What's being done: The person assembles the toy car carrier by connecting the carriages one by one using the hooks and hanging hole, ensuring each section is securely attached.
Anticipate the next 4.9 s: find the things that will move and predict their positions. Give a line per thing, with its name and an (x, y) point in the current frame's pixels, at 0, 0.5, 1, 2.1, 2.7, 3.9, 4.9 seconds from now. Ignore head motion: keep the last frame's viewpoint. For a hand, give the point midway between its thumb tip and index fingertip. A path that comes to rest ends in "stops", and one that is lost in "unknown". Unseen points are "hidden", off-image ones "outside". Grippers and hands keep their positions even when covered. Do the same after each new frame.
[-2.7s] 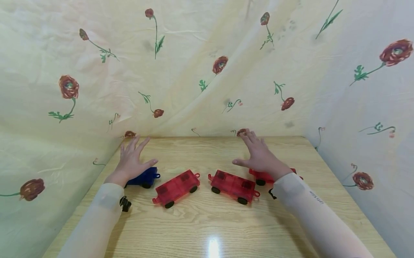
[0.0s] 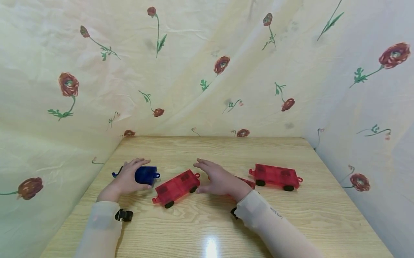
red toy carriage: (177, 188) (177, 188) (177, 188) (178, 188) (180, 188) (182, 185) (185, 182)
left hand: (157, 173) (157, 177) (158, 177) (157, 179) (158, 179) (155, 178) (161, 181)
right hand: (201, 178) (198, 186) (196, 192) (197, 190) (197, 189) (198, 188) (200, 184)

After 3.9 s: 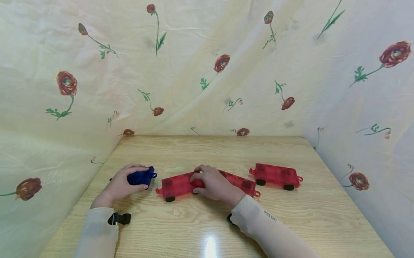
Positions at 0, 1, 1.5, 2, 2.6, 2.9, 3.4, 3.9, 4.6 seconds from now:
left hand: (155, 177) (161, 180) (162, 182) (162, 185) (160, 184) (160, 184) (157, 186) stops

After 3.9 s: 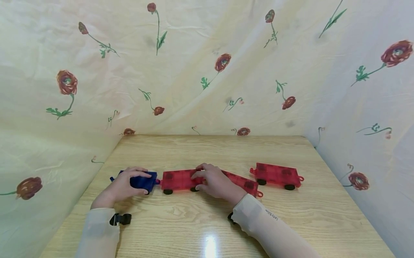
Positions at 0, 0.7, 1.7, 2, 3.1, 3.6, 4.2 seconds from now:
left hand: (156, 184) (156, 184) (167, 169) (176, 172) (196, 178) (199, 180) (198, 182)
right hand: (200, 185) (200, 185) (217, 175) (225, 177) (243, 182) (243, 187) (244, 190)

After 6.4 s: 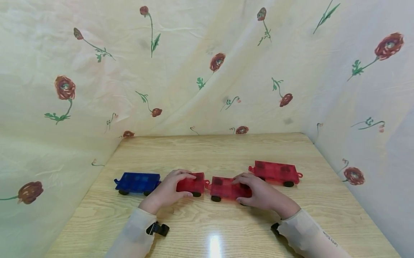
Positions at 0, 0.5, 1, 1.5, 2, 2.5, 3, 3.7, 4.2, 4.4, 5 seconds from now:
right hand: (240, 192) (240, 193) (241, 192) (241, 192) (242, 192) (242, 192) (242, 192) (244, 188) (257, 178) (262, 177) (272, 172)

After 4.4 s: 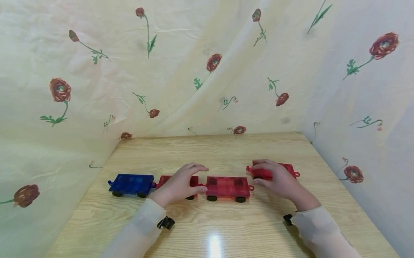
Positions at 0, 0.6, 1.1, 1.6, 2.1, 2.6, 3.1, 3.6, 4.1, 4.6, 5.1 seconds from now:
red toy carriage: (228, 187) (228, 187) (228, 188) (227, 187) (226, 184) (227, 182) (228, 181) (230, 179) stops
left hand: (215, 180) (231, 183) (242, 190) (242, 191) (241, 187) (242, 185) (243, 184) (245, 181) stops
right hand: (259, 176) (270, 171) (272, 172) (272, 174) (274, 175) (278, 178) stops

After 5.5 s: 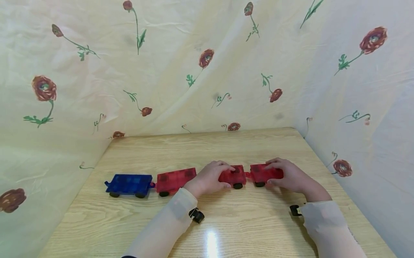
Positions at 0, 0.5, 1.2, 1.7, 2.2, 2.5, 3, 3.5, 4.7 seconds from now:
left hand: (240, 178) (240, 178) (240, 179) (239, 180) (225, 176) (213, 177) (195, 182) (187, 182) (185, 182)

